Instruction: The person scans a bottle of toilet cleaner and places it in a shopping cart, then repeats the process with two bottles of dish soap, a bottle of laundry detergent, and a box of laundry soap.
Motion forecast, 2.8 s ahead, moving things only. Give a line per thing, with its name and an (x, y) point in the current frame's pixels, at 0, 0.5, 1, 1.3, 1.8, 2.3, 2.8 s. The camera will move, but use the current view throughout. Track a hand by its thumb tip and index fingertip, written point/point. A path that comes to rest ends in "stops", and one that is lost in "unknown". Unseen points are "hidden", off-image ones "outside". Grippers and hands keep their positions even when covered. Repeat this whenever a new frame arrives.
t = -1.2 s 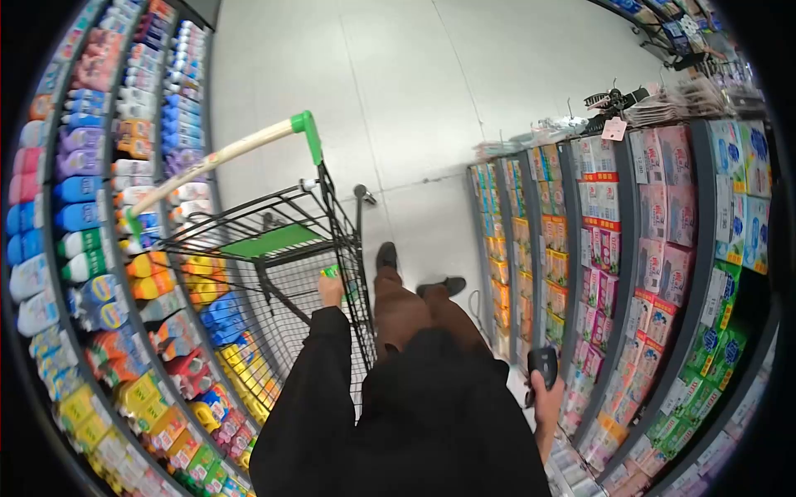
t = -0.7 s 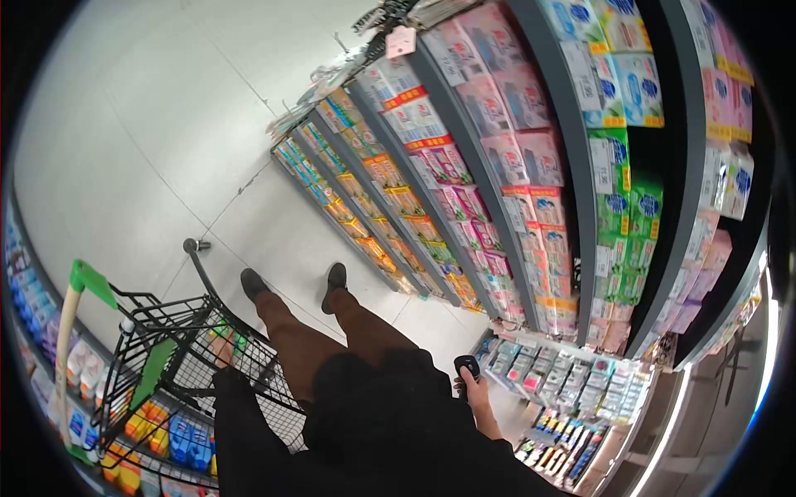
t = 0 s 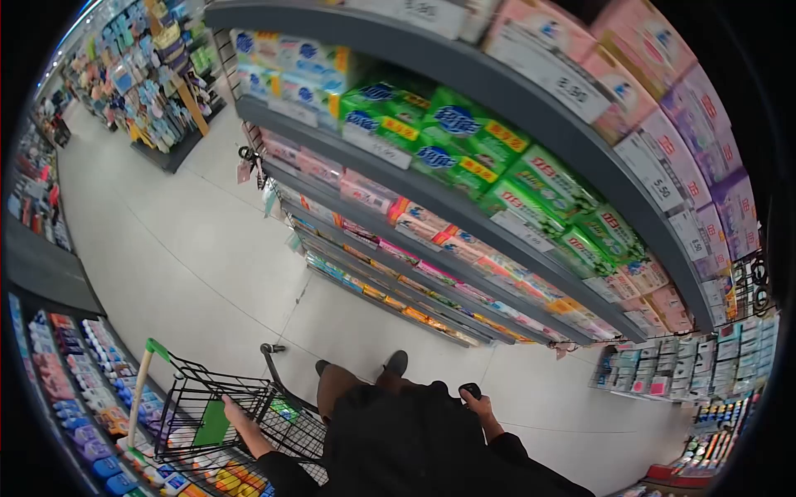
black handheld barcode scanner: (470, 391) (475, 400) (464, 412) (458, 419) (465, 396) (450, 377) (449, 359)
green pack of laundry soap: (475, 128) (475, 128) (468, 138) (463, 138) (390, 291) (365, 323) (395, 338)
left hand: (222, 394)/(230, 394) (436, 166)/(415, 115) (465, 160)/(450, 86) (462, 175)/(446, 89) (366, 276)/(375, 268) (346, 313)/(379, 318) (381, 334)/(385, 335)
right hand: (460, 392)/(467, 401) (469, 395)/(467, 407) (449, 408)/(446, 422) (449, 408)/(446, 422) (460, 391)/(454, 403) (451, 396)/(446, 380) (438, 375)/(447, 359)

